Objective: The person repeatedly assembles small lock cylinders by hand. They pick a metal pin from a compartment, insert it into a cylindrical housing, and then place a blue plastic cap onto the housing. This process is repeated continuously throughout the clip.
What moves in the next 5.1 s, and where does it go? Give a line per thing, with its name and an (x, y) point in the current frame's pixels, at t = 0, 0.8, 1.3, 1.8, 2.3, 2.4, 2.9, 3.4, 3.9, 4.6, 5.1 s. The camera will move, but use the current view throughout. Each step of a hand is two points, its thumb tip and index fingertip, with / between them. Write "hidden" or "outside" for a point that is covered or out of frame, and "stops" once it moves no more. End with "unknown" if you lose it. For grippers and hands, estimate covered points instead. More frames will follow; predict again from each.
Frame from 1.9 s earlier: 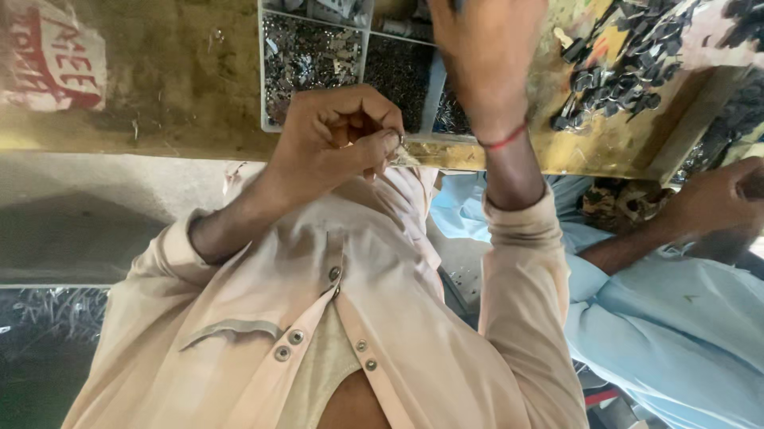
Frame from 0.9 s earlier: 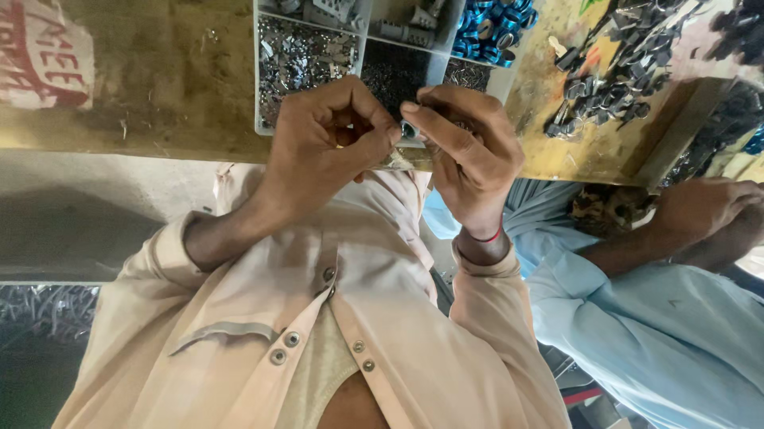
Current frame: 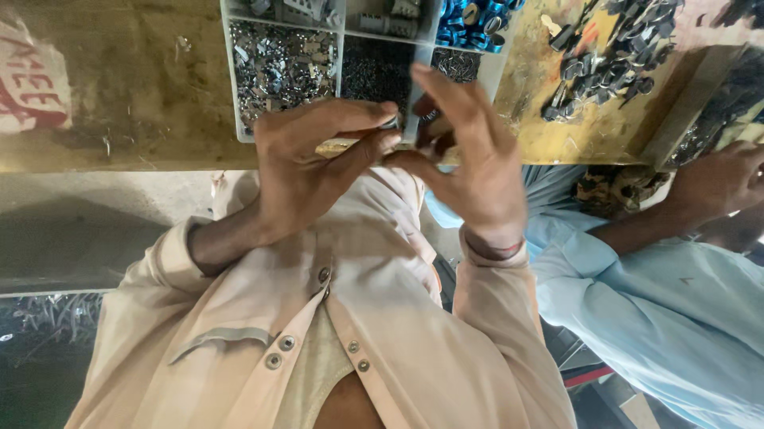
blue cap: hidden (421, 135) (394, 136) (395, 190) (397, 148) (399, 150) (403, 143) (407, 146) (409, 154) (413, 164) (411, 149)
black-headed keys on a ring: hidden hidden hidden hidden (520, 112) (423, 147) (423, 139) (423, 145) (433, 154) (446, 167) (444, 175)
left hand: (384, 136)/(382, 113) (384, 153)/(386, 144) (376, 166)/(374, 153) (385, 201)/(399, 167) (392, 158)/(400, 123) (386, 151)/(398, 121) (383, 152)/(403, 118) (391, 160)/(406, 133) (389, 192)/(409, 165) (392, 177)/(413, 147) (403, 198)/(413, 168)
right hand: (405, 124)/(431, 71) (434, 134)/(424, 117) (404, 140)/(417, 124) (443, 155)/(440, 119) (536, 99)/(530, 86) (447, 147)/(445, 132) (443, 140)/(440, 110) (443, 144)/(437, 97) (435, 159)/(426, 136) (437, 167)/(427, 164) (426, 176)/(421, 146)

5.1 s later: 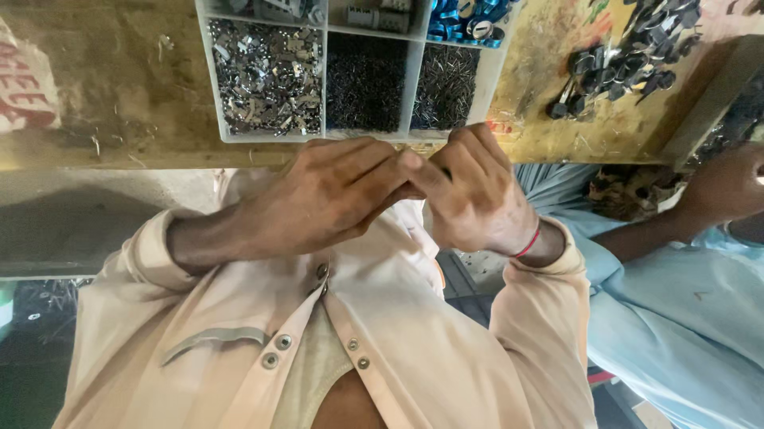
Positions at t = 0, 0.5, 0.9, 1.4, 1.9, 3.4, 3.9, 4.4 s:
grey lock cylinder: hidden (394, 141) (393, 150) (374, 149) hidden (534, 83) stops
blue cap: (410, 146) (408, 129) (414, 146) (389, 149) hidden hidden hidden hidden
black-headed keys on a ring: (444, 173) (433, 103) (454, 122) (439, 153) hidden (547, 35) stops
left hand: (403, 195)/(412, 166) (406, 150)/(394, 103) (396, 164)/(400, 123) (370, 139)/(389, 128) (333, 107)/(344, 82) (297, 101)/(289, 91) (337, 126)/(328, 102) (373, 142)/(388, 126)
right hand: (427, 173)/(417, 144) (396, 152)/(433, 128) (424, 165)/(489, 119) (461, 161)/(476, 126) (593, 76)/(612, 61) (406, 105)/(408, 96) (404, 122)/(398, 117) (404, 136)/(400, 132)

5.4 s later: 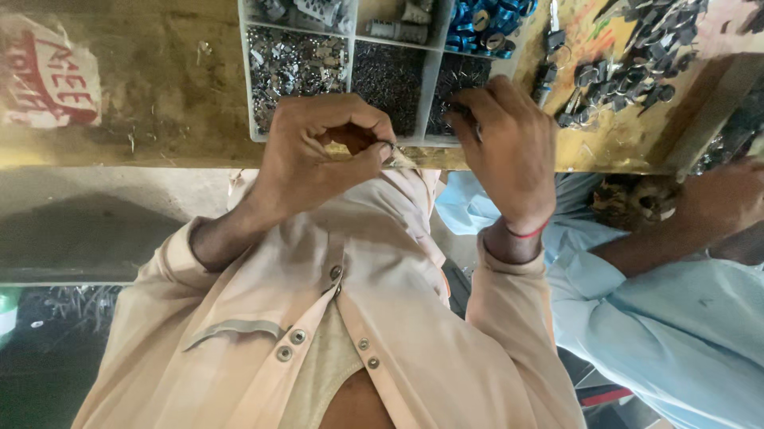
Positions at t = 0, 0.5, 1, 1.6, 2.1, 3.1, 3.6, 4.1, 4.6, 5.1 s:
small metal lock piece: (388, 147) (396, 149) (402, 146) (406, 151) (400, 149) (386, 144) (386, 151) (389, 126) (398, 136) hidden
left hand: (382, 149)/(385, 139) (389, 154)/(391, 141) (397, 152)/(397, 140) (395, 152)/(401, 142) (390, 148)/(394, 138) (377, 147)/(380, 142) (377, 148)/(382, 141) (383, 128)/(372, 128) (392, 137)/(386, 134) (392, 134)/(387, 123)
right hand: (450, 112)/(455, 105) (466, 115)/(472, 110) (465, 124)/(475, 120) (410, 156)/(422, 153) (399, 156)/(421, 147) unknown

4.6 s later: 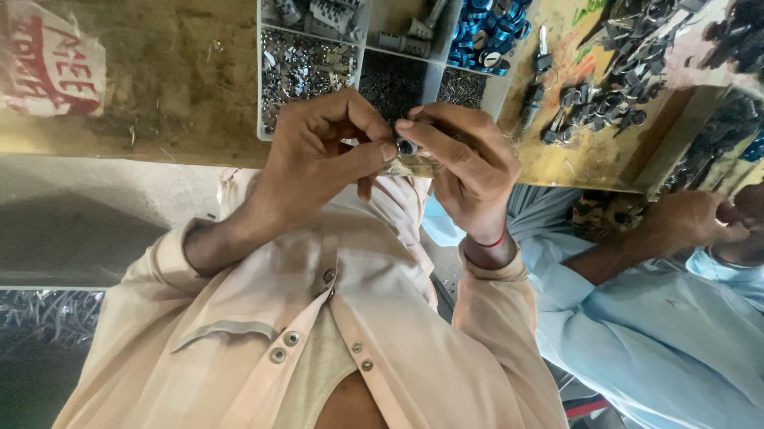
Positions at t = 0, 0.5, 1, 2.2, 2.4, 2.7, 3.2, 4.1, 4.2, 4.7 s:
blue cap: hidden hidden hidden (423, 155) (410, 146) (407, 152) (400, 162) hidden hidden hidden
left hand: (389, 146)/(384, 143) (390, 143)/(385, 132) (377, 155)/(372, 137) (388, 171)/(386, 170) (388, 166)/(390, 162) (397, 212)/(410, 159) (398, 178)/(405, 144) (390, 182)/(409, 141) (397, 189)/(409, 147) (316, 128)/(311, 109)
right hand: (430, 144)/(409, 126) (408, 152)/(400, 134) (423, 140)/(435, 118) (434, 155)/(437, 139) (420, 152)/(434, 142) (404, 167)/(416, 140) (534, 75)/(546, 63) (416, 184)/(406, 130) (421, 185)/(400, 130) (412, 115)/(421, 83)

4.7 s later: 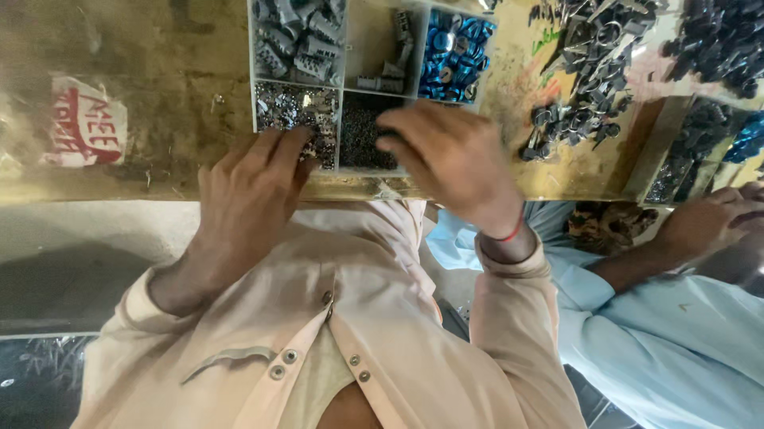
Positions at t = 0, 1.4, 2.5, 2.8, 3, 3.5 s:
small metal lock piece: hidden hidden (378, 177) (386, 177) (398, 176) (396, 170)
left hand: (312, 162)/(306, 146) (384, 166)/(386, 146) (369, 181)/(373, 168) (379, 181)/(383, 167) (391, 182)/(393, 169) (383, 173)/(388, 162)
right hand: (395, 144)/(402, 116) (409, 154)/(392, 158) (435, 146)/(439, 142) (440, 150)/(440, 141) (413, 174)/(422, 163) (400, 177)/(411, 167)

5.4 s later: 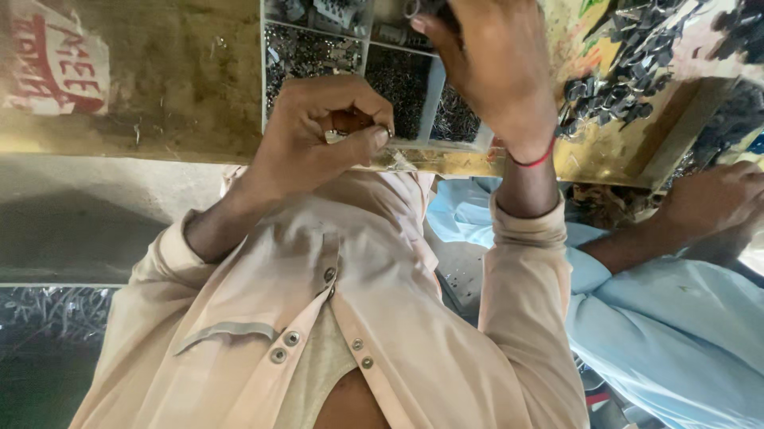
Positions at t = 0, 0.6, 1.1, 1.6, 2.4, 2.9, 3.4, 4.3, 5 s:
grey lock cylinder: (417, 8) (408, 136) (404, 143) (409, 138) (404, 156) (401, 136) hidden hidden hidden
blue cap: hidden hidden hidden hidden hidden (410, 134) (396, 147) (369, 117) (377, 133)
small metal lock piece: (389, 132) (397, 141) (397, 148) hidden hidden hidden hidden hidden hidden
left hand: (383, 133)/(387, 126) (391, 146)/(383, 141) (388, 155)/(375, 152) (409, 160)/(408, 125) (387, 160)/(395, 153) (393, 156)/(388, 152) (385, 155)/(396, 120) (373, 124)/(371, 100) (371, 140)/(384, 118)
right hand: (425, 23)/(438, 0) (423, 132)/(407, 114) (428, 144)/(404, 126) (416, 149)/(424, 118) (492, 2)/outside (421, 141)/(423, 124) (409, 148)/(390, 100) (574, 8)/(572, 2) (558, 31)/(577, 28)

